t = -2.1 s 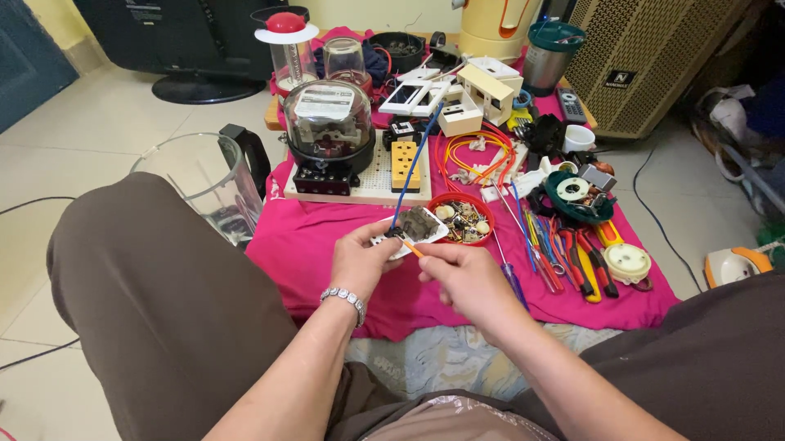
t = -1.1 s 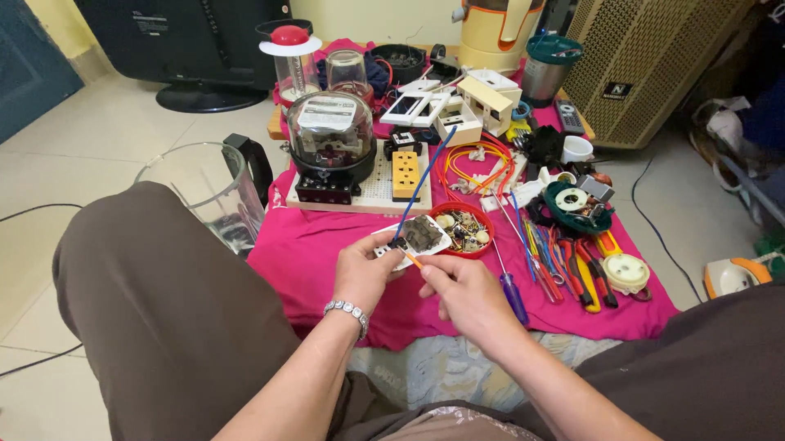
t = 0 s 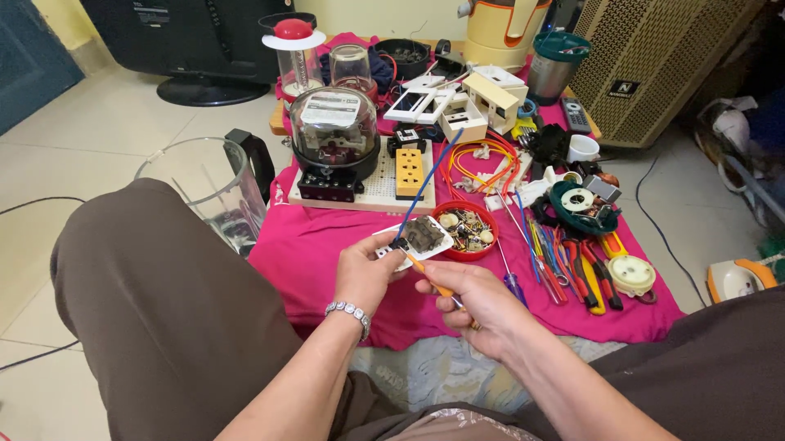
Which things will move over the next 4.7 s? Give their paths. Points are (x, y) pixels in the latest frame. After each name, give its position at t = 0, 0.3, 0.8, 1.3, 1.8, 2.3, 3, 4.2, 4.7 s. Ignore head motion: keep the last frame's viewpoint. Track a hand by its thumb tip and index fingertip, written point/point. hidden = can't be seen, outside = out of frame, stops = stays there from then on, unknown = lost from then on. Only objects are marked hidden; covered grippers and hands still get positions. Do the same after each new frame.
orange tester screwdriver: (435, 283) (439, 283) (416, 263) (435, 284) (437, 286) (433, 281) (437, 279) (480, 272) (480, 272)
short blue wire: (427, 180) (423, 180) (413, 189) (423, 182) (431, 182) (424, 181) (416, 182) (372, 163) (376, 177)
left hand: (404, 256)/(397, 233) (404, 254)/(397, 233) (403, 252)/(394, 232) (401, 252)/(394, 232) (395, 250)/(387, 230) (397, 251)/(390, 231) (398, 248)/(390, 227) (393, 226)/(387, 230) (399, 237)/(394, 235)
right hand: (425, 269)/(417, 265) (430, 269)/(418, 267) (419, 266)/(413, 263) (421, 262)/(412, 260) (417, 263)/(407, 267) (417, 260)/(409, 267) (417, 256)/(411, 267) (523, 244)/(517, 241) (531, 242)/(520, 228)

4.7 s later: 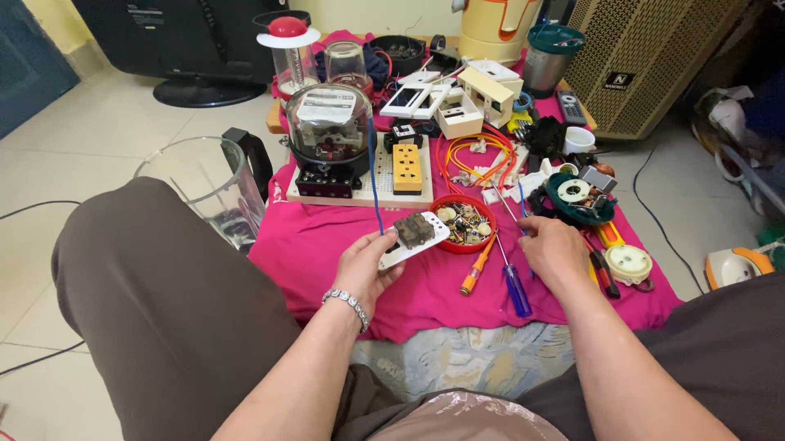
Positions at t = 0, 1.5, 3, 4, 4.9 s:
white wall socket plate: (413, 238) (415, 241) (431, 255) (437, 258) (445, 266)
short blue wire: (373, 175) (380, 174) (406, 185) (428, 192) (453, 201)
short blue wire: (522, 201) (535, 190) (507, 191) (492, 195) (485, 193)
left hand: (396, 234)/(391, 233) (398, 233)/(394, 237) (419, 247)/(414, 247) (429, 246)/(425, 247) (435, 252)/(434, 254)
right hand: (529, 237)/(517, 223) (525, 211)/(526, 205) (481, 210)/(478, 209) (466, 214)/(463, 213) (456, 226)/(458, 219)

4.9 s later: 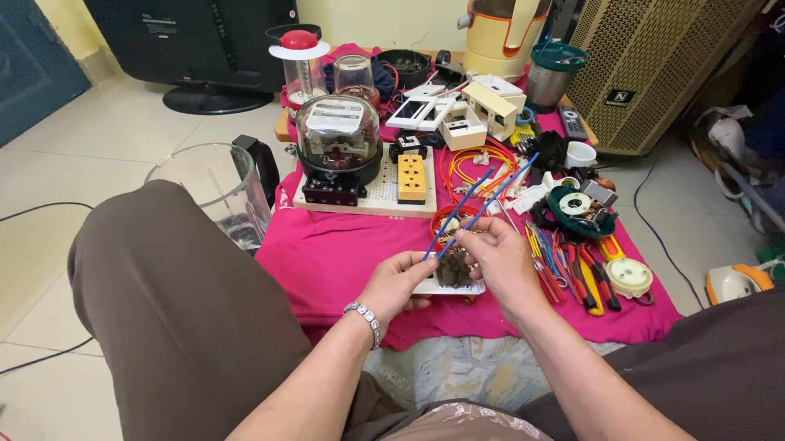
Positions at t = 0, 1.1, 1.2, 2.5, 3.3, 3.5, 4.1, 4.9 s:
short blue wire: (456, 211) (442, 221) (441, 221) (448, 213) stops
short blue wire: (488, 203) (479, 194) (477, 194) (476, 190) stops
right hand: (459, 236)/(461, 228) (445, 244)/(448, 234) stops

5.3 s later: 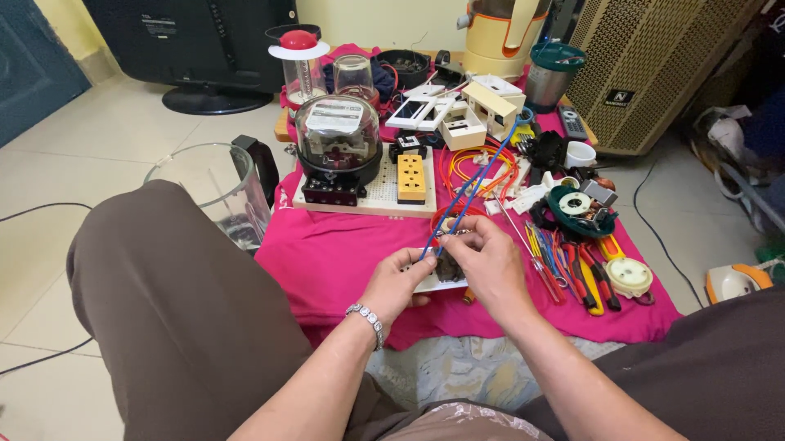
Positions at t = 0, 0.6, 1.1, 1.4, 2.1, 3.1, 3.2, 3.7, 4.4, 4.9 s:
short blue wire: (450, 207) (451, 210) (444, 210) (443, 216) (431, 187) (456, 199) (456, 200) (446, 195) (438, 189) (437, 177)
short blue wire: (477, 185) (475, 184) (474, 182) (471, 180) (496, 170) (473, 177) (470, 179) (457, 177) (439, 172) (431, 171)
right hand: (445, 242)/(448, 226) (444, 243)/(447, 225) (441, 243)/(443, 228) (437, 242)/(438, 230) (454, 232)/(458, 219) (440, 239)/(441, 228) (439, 240)/(440, 229) (438, 244)/(438, 235) (434, 243)/(435, 239) (434, 242)/(430, 236)

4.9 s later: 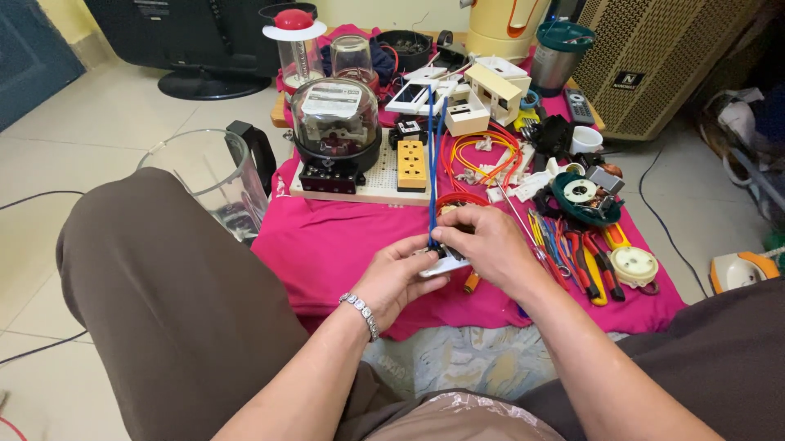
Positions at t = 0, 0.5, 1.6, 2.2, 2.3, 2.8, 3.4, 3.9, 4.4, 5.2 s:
white wall socket plate: (444, 260) (439, 260) (404, 224) stops
orange tester screwdriver: (472, 282) (472, 282) (505, 233) (433, 248) (434, 248) (432, 248) (426, 250) (428, 248) stops
short blue wire: (438, 165) (432, 166) (370, 163) (369, 160) (370, 159) (373, 159) (380, 163) (387, 161) stops
short blue wire: (432, 159) (427, 160) (363, 153) (361, 153) (362, 151) (367, 151) (375, 150) (382, 148) stops
left hand: (439, 255)/(438, 239) (437, 252)/(435, 235) (390, 236)/(386, 220) (396, 235)/(385, 218) (396, 236)/(384, 217) (396, 234)/(386, 217) (400, 235)/(390, 216) stops
right hand: (435, 234)/(431, 227) (434, 230)/(431, 226) (496, 244)/(510, 219) (437, 254)/(424, 237) (438, 255)/(425, 238) (436, 255)/(425, 238) (439, 254)/(424, 244) (436, 257)/(429, 252) stops

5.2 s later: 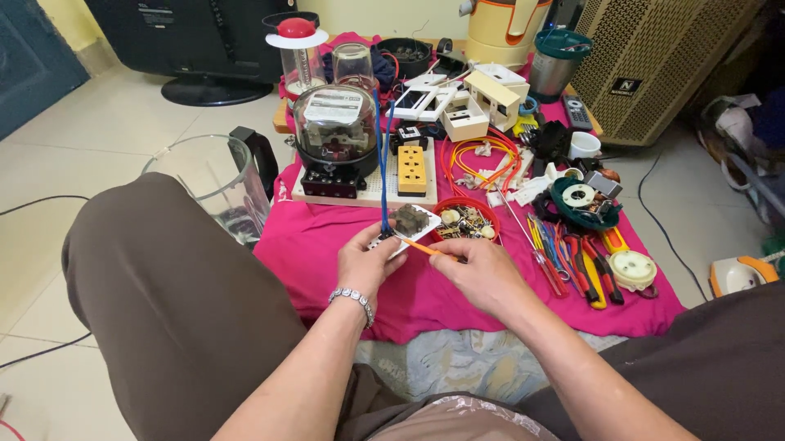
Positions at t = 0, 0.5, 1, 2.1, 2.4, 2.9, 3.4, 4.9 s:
orange tester screwdriver: (430, 251) (421, 249) (423, 249) (424, 254) (422, 252) (441, 270) (448, 275) (447, 279)
short blue wire: (386, 165) (368, 172) (363, 166) (411, 169) (408, 167) (412, 173) (424, 176) (430, 185)
short blue wire: (380, 157) (360, 156) (357, 158) (406, 162) (405, 159) (408, 163) (421, 168) (433, 172)
left hand: (401, 239)/(391, 220) (399, 240)/(389, 222) (399, 240)/(390, 223) (406, 242)/(399, 221) (406, 243)/(399, 220) (408, 245)/(402, 223) (408, 246)/(405, 225) (413, 247)/(411, 222)
right hand: (432, 261)/(429, 252) (428, 256)/(425, 251) (430, 258)/(424, 252) (432, 259)/(421, 264) (431, 258)/(427, 263) (433, 256)/(427, 266) (437, 259)/(427, 269) (430, 255)/(422, 265)

